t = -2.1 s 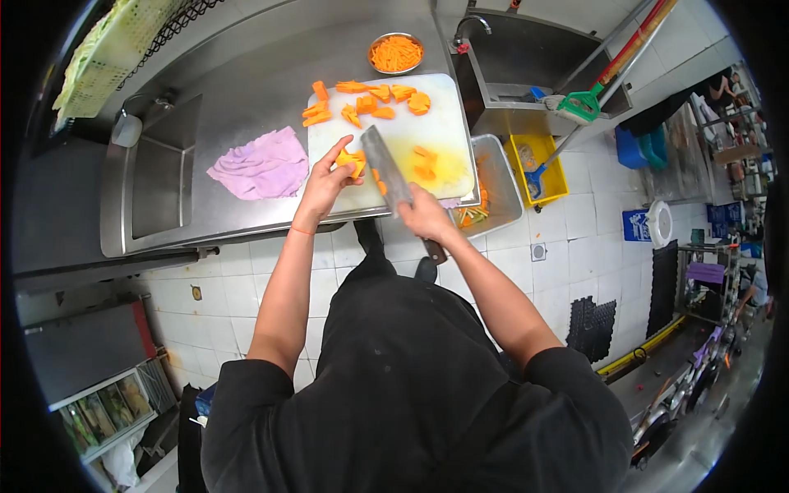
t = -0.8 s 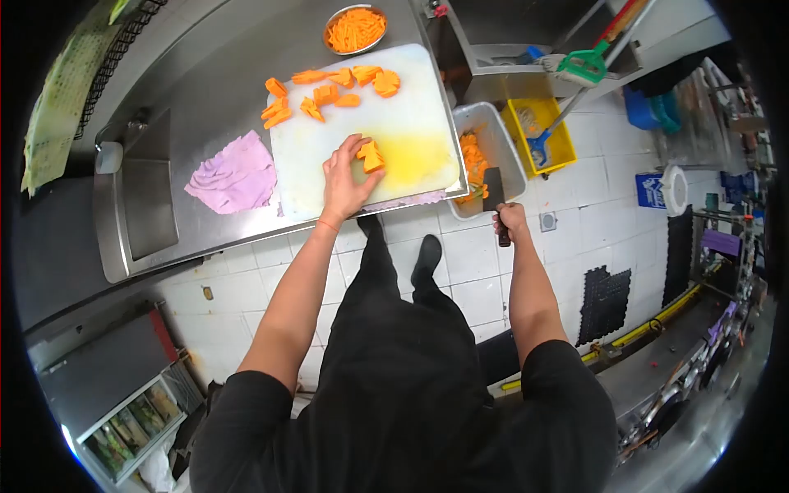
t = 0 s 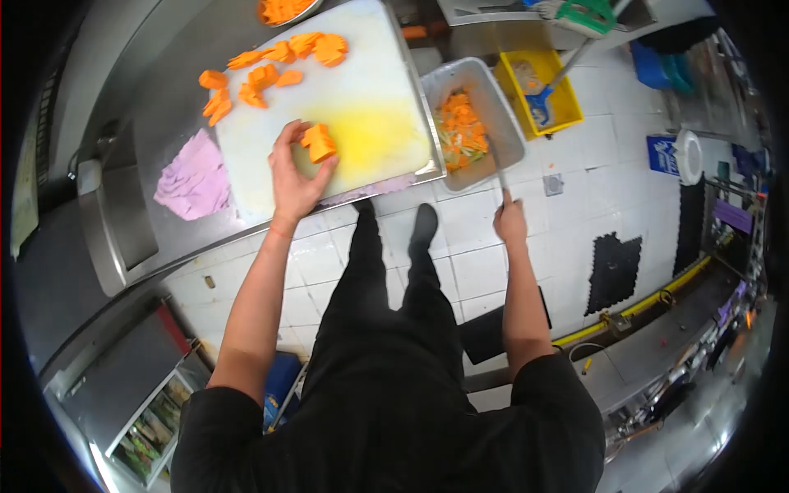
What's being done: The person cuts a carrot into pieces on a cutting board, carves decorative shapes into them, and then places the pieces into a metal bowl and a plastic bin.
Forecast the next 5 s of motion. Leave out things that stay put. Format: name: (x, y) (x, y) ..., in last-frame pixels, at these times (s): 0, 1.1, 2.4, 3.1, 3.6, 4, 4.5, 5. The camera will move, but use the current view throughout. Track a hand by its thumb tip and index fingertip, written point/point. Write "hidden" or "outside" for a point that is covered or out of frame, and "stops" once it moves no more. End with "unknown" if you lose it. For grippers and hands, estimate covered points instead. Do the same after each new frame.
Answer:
steel cleaver with wooden handle: (498, 166) (534, 140) (372, 100) (352, 152) (348, 162) (344, 158) (337, 169) (331, 125)
thick carved carrot chunk: (319, 142) (307, 144) (225, 94) stops
small oblong carrot piece: (288, 78) (288, 78) hidden (323, 141) (333, 145) stops
left hand: (331, 159)/(298, 122) (316, 161)/(289, 130) (288, 82)/(286, 67) (301, 140)/(307, 130) (318, 155)/(317, 138) (322, 155)/(322, 139) stops
right hand: (502, 207)/(506, 190) (476, 242)/(499, 221) (396, 167)/(403, 157) (374, 225)/(388, 198) (380, 229)/(393, 210) (376, 232)/(385, 211) (365, 250)/(376, 235) (363, 194)/(368, 180)

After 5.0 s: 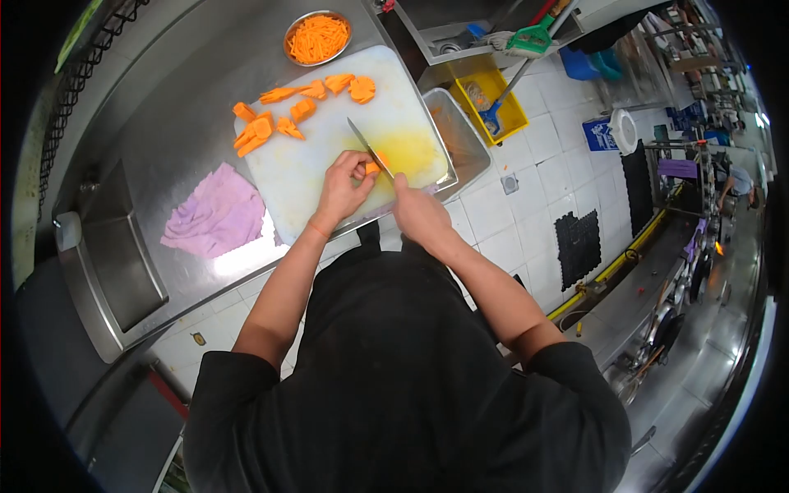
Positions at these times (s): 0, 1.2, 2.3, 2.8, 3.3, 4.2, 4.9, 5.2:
steel cleaver with wooden handle: (374, 150) (432, 182) (418, 180) (403, 174) (392, 180) (424, 158) (407, 184) (406, 183)
small oblong carrot piece: (371, 168) (367, 186) (377, 178) (372, 174) (372, 173) (373, 173) (373, 191) (378, 191)
left hand: (373, 174)/(371, 161) (372, 189)/(364, 179) (374, 174)/(372, 162) (372, 175)/(363, 176) (376, 175)/(362, 176) (370, 172)/(365, 163) (376, 196)/(373, 182) (378, 196)/(376, 183)
right hand: (407, 202)/(408, 191) (443, 217)/(443, 208) (448, 219)/(444, 199) (442, 221)/(437, 200) (435, 225)/(433, 207) (450, 194)/(452, 181) (424, 219)/(420, 212) (420, 218)/(415, 207)

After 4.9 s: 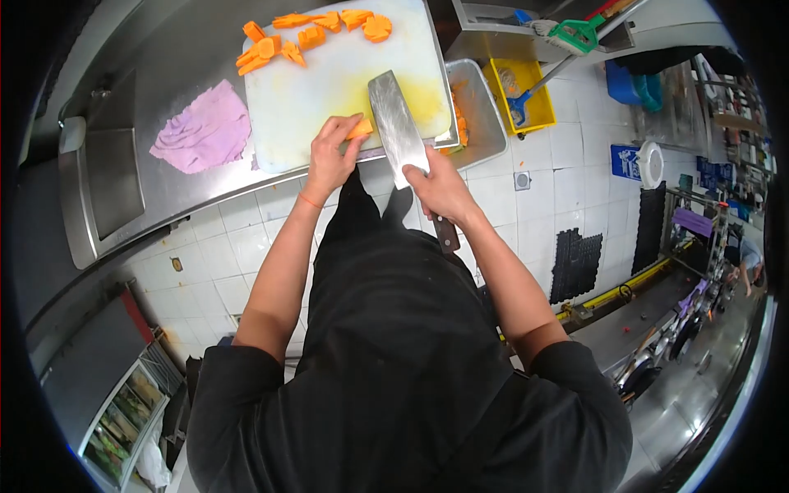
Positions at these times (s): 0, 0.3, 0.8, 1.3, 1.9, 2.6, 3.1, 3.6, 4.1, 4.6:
steel cleaver with wooden handle: (398, 127) (397, 126) (396, 129) (392, 124) (390, 108) (363, 128) (361, 125) (357, 118) (358, 107) (447, 119)
small oblong carrot piece: (360, 128) (365, 129) (368, 129) (363, 130) (363, 127) (369, 118) (370, 117) (371, 115) (356, 127) (361, 117)
right hand: (407, 169)/(407, 162) (403, 167)/(402, 155) (407, 170)/(406, 160) (403, 167)/(405, 162) (401, 150)/(406, 133) (404, 180)/(400, 150) (400, 175)/(398, 147) (392, 167)/(392, 139) (396, 159)/(394, 137) (453, 147)/(452, 160)

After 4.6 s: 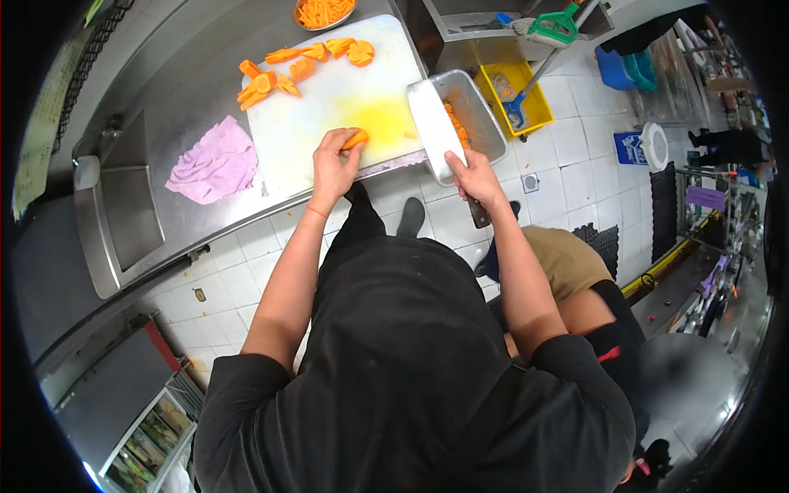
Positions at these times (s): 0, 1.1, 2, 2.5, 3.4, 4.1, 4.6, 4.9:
steel cleaver with wooden handle: (436, 129) (377, 138) (366, 125) (384, 119) (454, 126) (450, 131) stops
small oblong carrot piece: (355, 138) (363, 141) (364, 142) (361, 141) (424, 129) stops
left hand: (359, 144)/(358, 131) (364, 148)/(364, 132) (362, 148)/(364, 134) (360, 148)/(359, 134) (418, 137)/(420, 124) (414, 135)/(418, 124) stops
right hand: (445, 155)/(447, 168) (402, 194)/(410, 170) (395, 175)/(397, 167) (402, 169)/(409, 156) (445, 153)/(443, 158) (441, 159)/(439, 164) stops

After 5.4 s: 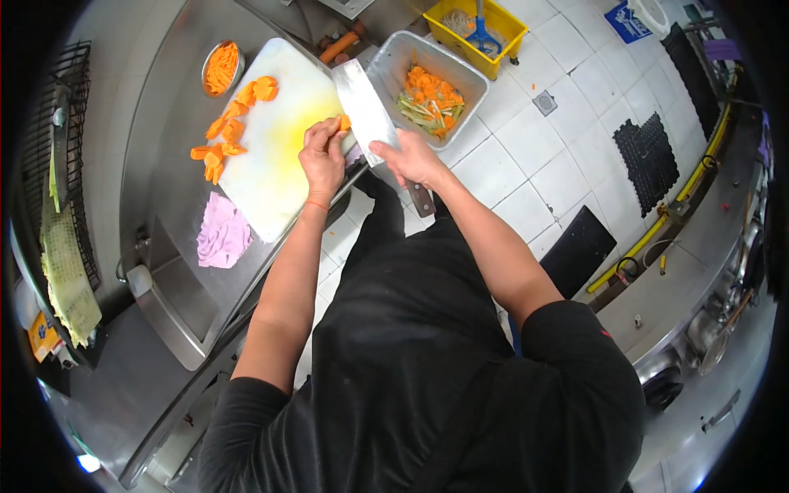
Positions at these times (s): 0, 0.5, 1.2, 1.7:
steel cleaver with wooden handle: (365, 112) (362, 109) (379, 91) (414, 103)
small oblong carrot piece: (344, 122) (343, 123) (339, 123) (341, 96)
left hand: (339, 133)/(338, 120) (339, 132)/(339, 119) (346, 132)/(335, 115) (342, 99)/(336, 102)
right hand: (370, 144)/(380, 151) (368, 141)/(379, 148) (386, 126)/(395, 135) (417, 140)/(421, 145)

